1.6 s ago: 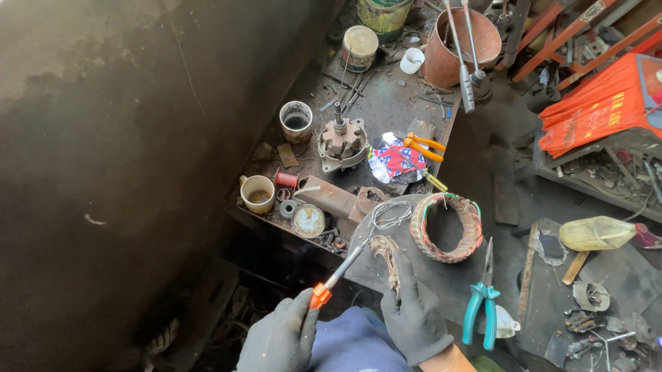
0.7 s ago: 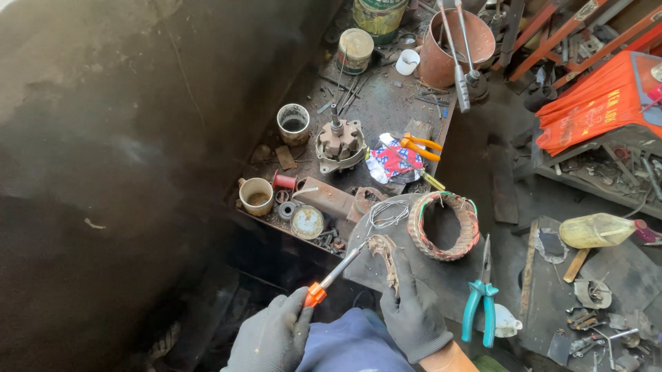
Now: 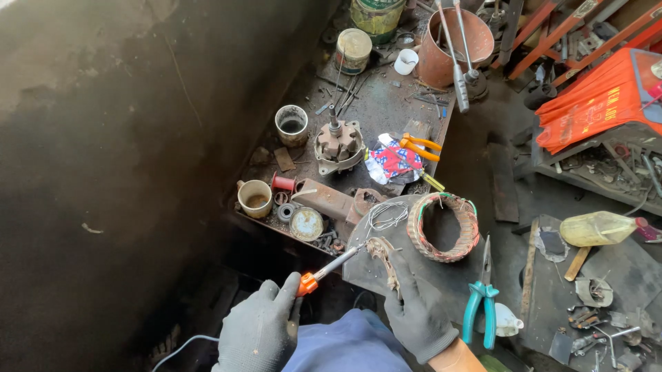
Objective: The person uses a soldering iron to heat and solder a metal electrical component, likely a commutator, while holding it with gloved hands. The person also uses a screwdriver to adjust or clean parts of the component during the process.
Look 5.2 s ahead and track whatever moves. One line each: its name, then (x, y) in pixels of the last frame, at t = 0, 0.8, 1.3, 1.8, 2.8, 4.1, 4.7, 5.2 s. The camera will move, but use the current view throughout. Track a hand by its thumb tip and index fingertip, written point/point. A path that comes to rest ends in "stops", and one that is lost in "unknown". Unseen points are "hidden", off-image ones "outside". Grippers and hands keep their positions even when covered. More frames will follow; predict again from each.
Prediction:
horseshoe-shaped metal rectifier plate: (386, 257) (386, 265) (390, 260) (391, 240) (398, 236) (396, 249) stops
left hand: (302, 303)/(294, 278) (281, 323)/(293, 282) (282, 326)/(294, 279) (296, 291)/(292, 268) (314, 302)/(305, 277) (301, 305)/(294, 278) (296, 311)/(292, 275) (295, 307)/(292, 280)
right hand: (404, 285)/(397, 256) (393, 296)/(397, 273) (397, 290)/(403, 264) (399, 269)/(401, 229) (408, 264)/(410, 225) (402, 277)/(409, 237) stops

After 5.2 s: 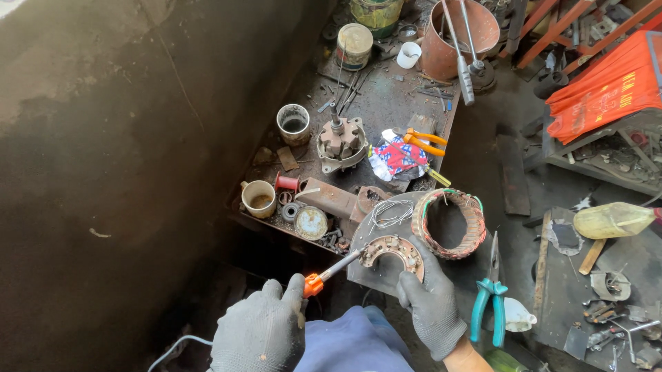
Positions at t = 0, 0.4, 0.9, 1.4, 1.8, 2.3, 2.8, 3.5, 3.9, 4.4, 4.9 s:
orange-handled soldering iron: (314, 283) (310, 291) (313, 283) (312, 281) (310, 280) (312, 286) (318, 298) (316, 300) stops
horseshoe-shaped metal rectifier plate: (398, 247) (398, 247) (398, 248) (398, 247) (398, 247) (400, 247) (401, 252) (397, 259) (394, 261) (385, 265) (384, 266)
left hand: (300, 307)/(296, 281) (301, 316)/(292, 287) (301, 308)/(296, 283) (299, 308)/(296, 281) (299, 304)/(294, 278) (304, 305)/(300, 283) (309, 319)/(306, 292) (306, 323)/(304, 295) stops
right hand: (404, 274)/(413, 237) (404, 276)/(412, 236) (403, 275)/(413, 235) (404, 275)/(413, 237) (404, 274)/(414, 237) (405, 276)/(414, 236) (405, 282)/(419, 245) (400, 291)/(418, 258) (399, 293)/(412, 264) (388, 296)/(394, 269) (394, 292)/(400, 264)

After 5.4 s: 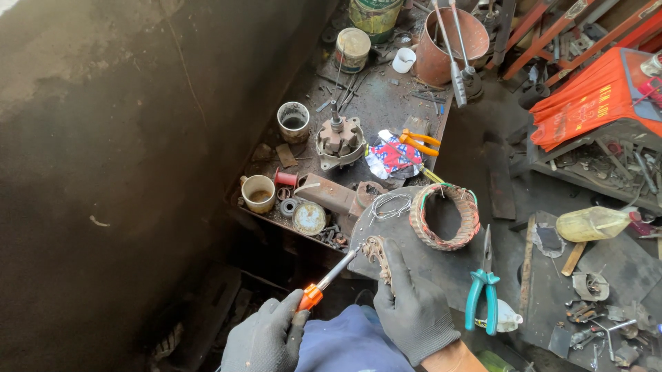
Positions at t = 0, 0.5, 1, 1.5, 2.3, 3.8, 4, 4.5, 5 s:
orange-handled soldering iron: (312, 295) (312, 295) (311, 294) (310, 293) (310, 292) (325, 276) (325, 276) (325, 275) (308, 261)
horseshoe-shaped metal rectifier plate: (381, 255) (379, 256) (376, 256) (376, 255) (377, 253) (403, 250) (403, 249) (403, 249) (409, 243)
left hand: (304, 313)/(300, 291) (304, 315)/(299, 290) (302, 315)/(299, 290) (301, 314)/(298, 289) (301, 312)/(299, 288) (315, 295)/(312, 268) (315, 295)/(313, 269) (314, 295)/(312, 269) (298, 287)/(293, 256)
right hand: (389, 279)/(390, 243) (388, 280)/(388, 245) (387, 279)/(385, 245) (386, 279)/(384, 244) (388, 279)/(387, 243) (413, 277)/(413, 247) (413, 275)/(415, 245) (413, 277)/(420, 247) (414, 271)/(423, 249)

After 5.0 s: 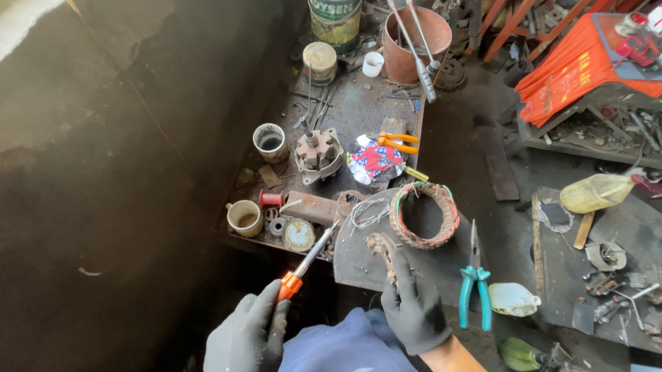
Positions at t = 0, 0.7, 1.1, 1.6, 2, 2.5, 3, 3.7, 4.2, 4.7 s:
orange-handled soldering iron: (292, 283) (299, 289) (307, 290) (304, 288) (244, 252) (237, 223) stops
horseshoe-shaped metal rectifier plate: (387, 250) (394, 244) (400, 242) (394, 254) (382, 261) (387, 265) (401, 255) (399, 244) (381, 252) (375, 272)
left hand: (285, 310)/(278, 279) (294, 310)/(289, 285) (302, 310)/(303, 298) (299, 308)/(301, 297) (244, 270)/(242, 263) (237, 236)/(230, 236) (243, 232)/(227, 228) (258, 230)/(241, 216) (390, 314)/(383, 258) (396, 272)/(384, 241)
right hand: (396, 277)/(400, 255) (403, 272)/(409, 243) (411, 268)/(424, 236) (415, 265)/(411, 291) (403, 279)/(393, 304) (398, 296)/(402, 258) (420, 274)/(432, 298) (404, 284)/(423, 239) (403, 287)/(386, 298) (411, 308)/(403, 262)

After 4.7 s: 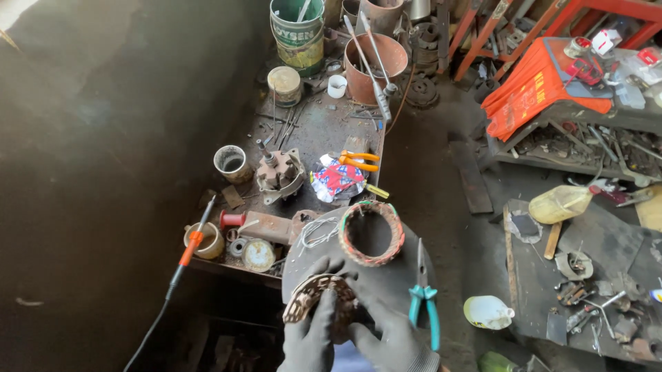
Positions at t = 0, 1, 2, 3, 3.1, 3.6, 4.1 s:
horseshoe-shaped metal rectifier plate: (316, 292) (424, 314) (406, 313) (379, 315) (376, 311) (364, 317) (367, 326)
yellow-handled screwdriver: (368, 187) (368, 187) (368, 187) (396, 176) (420, 184) (496, 206) (427, 295)
left hand: (329, 292)/(322, 261) (437, 330)/(439, 329) (421, 311)/(408, 301) (390, 314)/(381, 305) (387, 309)/(383, 304) (374, 308)/(373, 320) (378, 321)/(379, 326)
right hand: (355, 327)/(349, 281) (423, 306)/(405, 295) (429, 308)/(406, 283) (411, 193)/(410, 197) (425, 197)/(426, 202) (540, 216)/(516, 203) (485, 268)/(473, 286)

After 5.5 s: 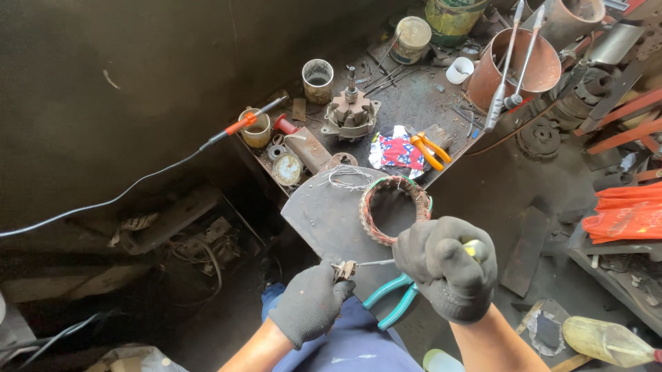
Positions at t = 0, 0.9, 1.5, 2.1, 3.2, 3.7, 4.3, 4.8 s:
yellow-handled screwdriver: (395, 260) (404, 255) (404, 263) (429, 275) (417, 273) stops
right hand: (443, 245)/(442, 271) (428, 242)/(438, 273) (430, 230)/(438, 259) (442, 273)/(447, 301) (445, 257)/(450, 291) (453, 252)/(457, 286) (459, 254)/(461, 291) (464, 258)/(462, 292)

